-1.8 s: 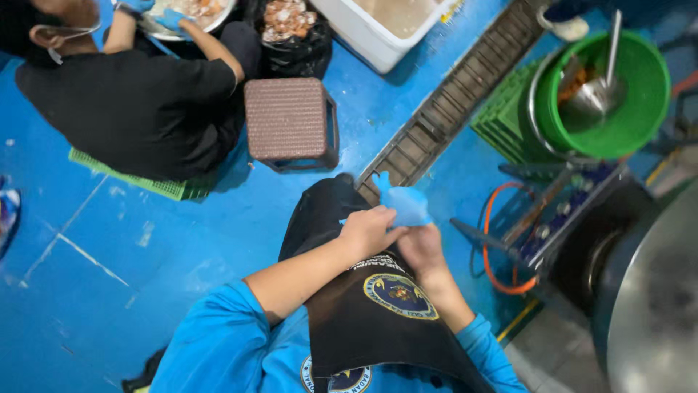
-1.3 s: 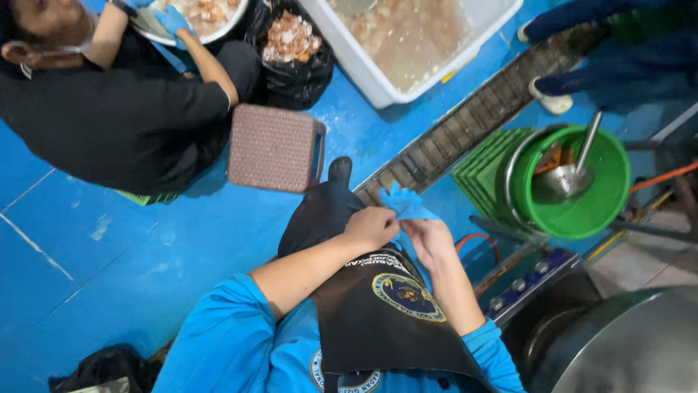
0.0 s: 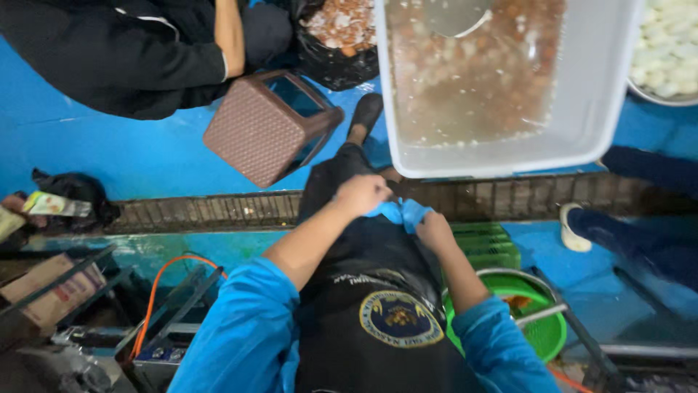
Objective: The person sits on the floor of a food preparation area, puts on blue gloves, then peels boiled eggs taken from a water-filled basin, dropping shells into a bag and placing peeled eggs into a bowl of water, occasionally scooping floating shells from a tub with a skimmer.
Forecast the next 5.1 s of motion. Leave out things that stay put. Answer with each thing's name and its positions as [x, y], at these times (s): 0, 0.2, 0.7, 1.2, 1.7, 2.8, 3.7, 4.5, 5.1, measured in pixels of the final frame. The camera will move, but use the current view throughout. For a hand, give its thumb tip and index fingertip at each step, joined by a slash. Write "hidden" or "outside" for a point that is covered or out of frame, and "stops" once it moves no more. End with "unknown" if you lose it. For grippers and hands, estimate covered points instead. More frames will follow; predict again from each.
brown plastic stool: [269, 128] [269, 128] [273, 124] [290, 141] hidden hidden hidden hidden hidden
blue disposable glove: [382, 210] [322, 157] [270, 110] hidden hidden hidden hidden [373, 165] [367, 158]
left hand: [391, 192]/[385, 190] [314, 146]/[314, 147] [312, 126]/[300, 117] [333, 158]/[321, 153] [321, 143]/[309, 140] [313, 131]/[301, 133] [277, 104]/[271, 118] [395, 154]/[394, 152] [382, 144]/[374, 153]
right hand: [409, 215]/[414, 212] [404, 189]/[398, 193] [390, 169]/[380, 173] [394, 186]/[382, 186] [383, 191]/[375, 184] [364, 143]/[354, 141] [371, 109]/[376, 98] [407, 161]/[404, 152] [407, 167]/[409, 160]

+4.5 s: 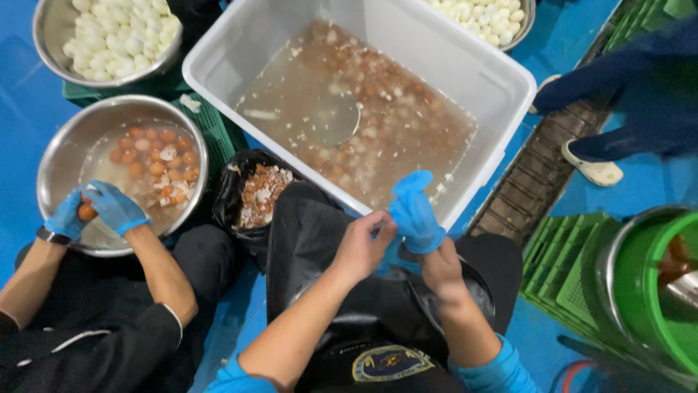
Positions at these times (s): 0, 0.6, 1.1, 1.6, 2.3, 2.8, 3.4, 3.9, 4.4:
blue disposable glove: [390, 258] [379, 264] [372, 244] [368, 259] [346, 267] [355, 257] [355, 256] hidden hidden
left hand: [398, 224]/[395, 227] [378, 237]/[380, 253] [391, 245]/[377, 230] [370, 238]/[365, 243] [360, 241]/[356, 248] [369, 256]/[367, 253] [371, 262]/[361, 247] [369, 256]/[365, 252] [401, 283]/[393, 281]
right hand: [415, 226]/[404, 222] [421, 238]/[416, 231] [399, 228]/[394, 233] [389, 271]/[382, 257] [376, 273]/[375, 268] [375, 246]/[372, 239] [381, 229]/[372, 225] [400, 227]/[393, 218] [425, 217]/[408, 196]

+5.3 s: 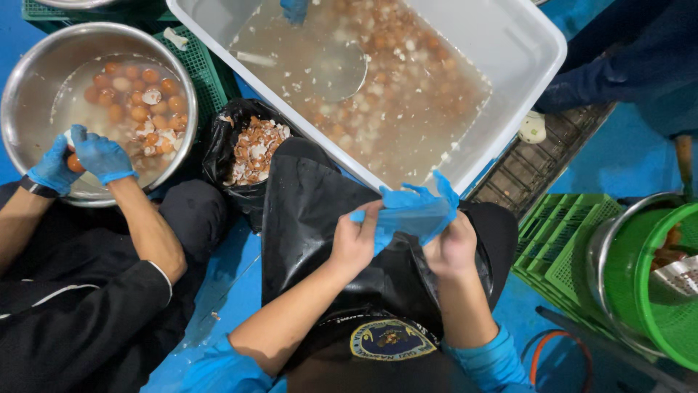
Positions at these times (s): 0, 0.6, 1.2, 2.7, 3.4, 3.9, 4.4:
blue disposable glove: [380, 237] [380, 242] [385, 245] [381, 250] [356, 231] [338, 216] [333, 199]
left hand: [376, 204]/[390, 203] [380, 210]/[393, 215] [421, 257]/[400, 234] [397, 249]/[395, 244] [381, 217]/[374, 215] [385, 231]/[382, 228] [387, 226]/[381, 223]
right hand: [447, 209]/[422, 199] [450, 208]/[423, 189] [460, 214]/[428, 182] [394, 213]/[385, 181] [389, 204]/[391, 156] [368, 203]/[376, 148] [387, 183]/[389, 138]

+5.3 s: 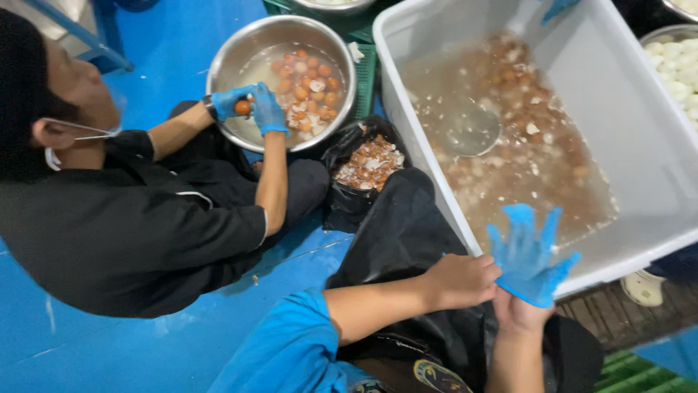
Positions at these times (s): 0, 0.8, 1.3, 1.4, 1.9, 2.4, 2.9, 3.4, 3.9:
blue disposable glove: hidden hidden [460, 284] [455, 277] [447, 276] [444, 271] [465, 287] [458, 297] [463, 301]
left hand: [494, 289]/[489, 279] [496, 314]/[483, 310] [484, 265]/[486, 264] [477, 254]/[481, 258] [469, 254]/[461, 262] [463, 246]/[461, 255] [484, 274]/[478, 279] [490, 282]/[475, 277] [492, 280]/[489, 270]
right hand: [576, 260]/[552, 208] [581, 259]/[528, 219] [583, 281]/[532, 234] [579, 289]/[518, 243] [589, 304]/[522, 253] [589, 299]/[522, 248] [558, 283]/[545, 246] [479, 257]/[500, 240] [475, 259]/[496, 247]

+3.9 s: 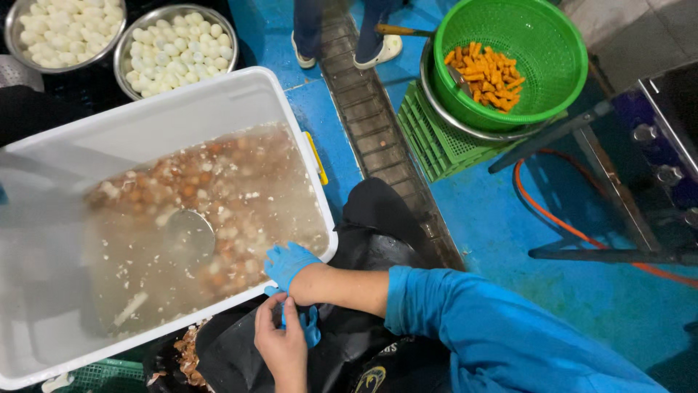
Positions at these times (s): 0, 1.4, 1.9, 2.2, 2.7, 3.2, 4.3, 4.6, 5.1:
blue disposable glove: [310, 326] [314, 321] [323, 329] [319, 325] hidden hidden [318, 314] [330, 306] [302, 305]
left hand: [289, 298]/[282, 296] [295, 288]/[287, 285] [309, 292]/[306, 289] [303, 291]/[295, 290] [303, 289]/[297, 300] [320, 302]/[315, 312] [300, 295]/[293, 303] [314, 292]/[301, 283] [334, 282]/[325, 278]
right hand: [278, 296]/[270, 272] [258, 265]/[254, 228] [261, 256]/[260, 218] [255, 281]/[263, 215] [260, 296]/[253, 245] [242, 319]/[233, 258] [249, 292]/[250, 235] [260, 260]/[257, 218] [299, 184]/[238, 204]

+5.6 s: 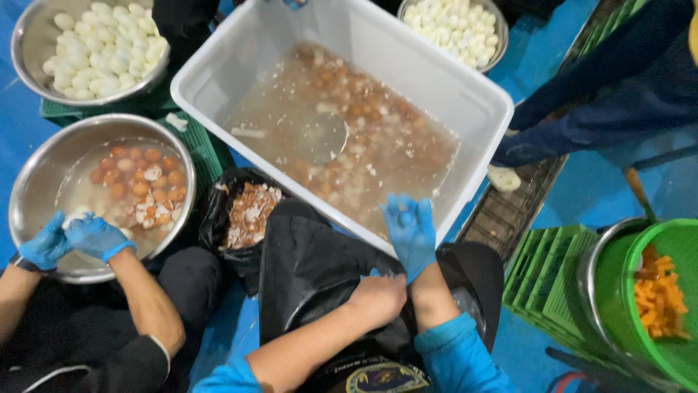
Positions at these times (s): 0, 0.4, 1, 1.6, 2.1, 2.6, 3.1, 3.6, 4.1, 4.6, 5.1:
blue disposable glove: [375, 274] hidden hidden hidden hidden hidden [384, 264] [381, 264] [387, 263] [390, 273] [367, 253]
left hand: [405, 293]/[398, 290] [419, 287]/[404, 267] [394, 272]/[388, 267] [406, 284]/[391, 273] [409, 268]/[406, 265] [424, 283]/[422, 278] [375, 244]/[383, 236] [363, 229]/[365, 221] [371, 240]/[382, 239] [363, 242]/[386, 233] [357, 249]/[365, 233]
right hand: [429, 201]/[409, 196] [364, 213]/[378, 225] [357, 234]/[369, 210] [357, 222]/[378, 194] [374, 212]/[379, 198] [376, 212]/[373, 204] [409, 230]/[401, 236] [400, 245]/[396, 245] [412, 222]/[401, 219] [438, 219]/[418, 218] [387, 278]/[376, 265]

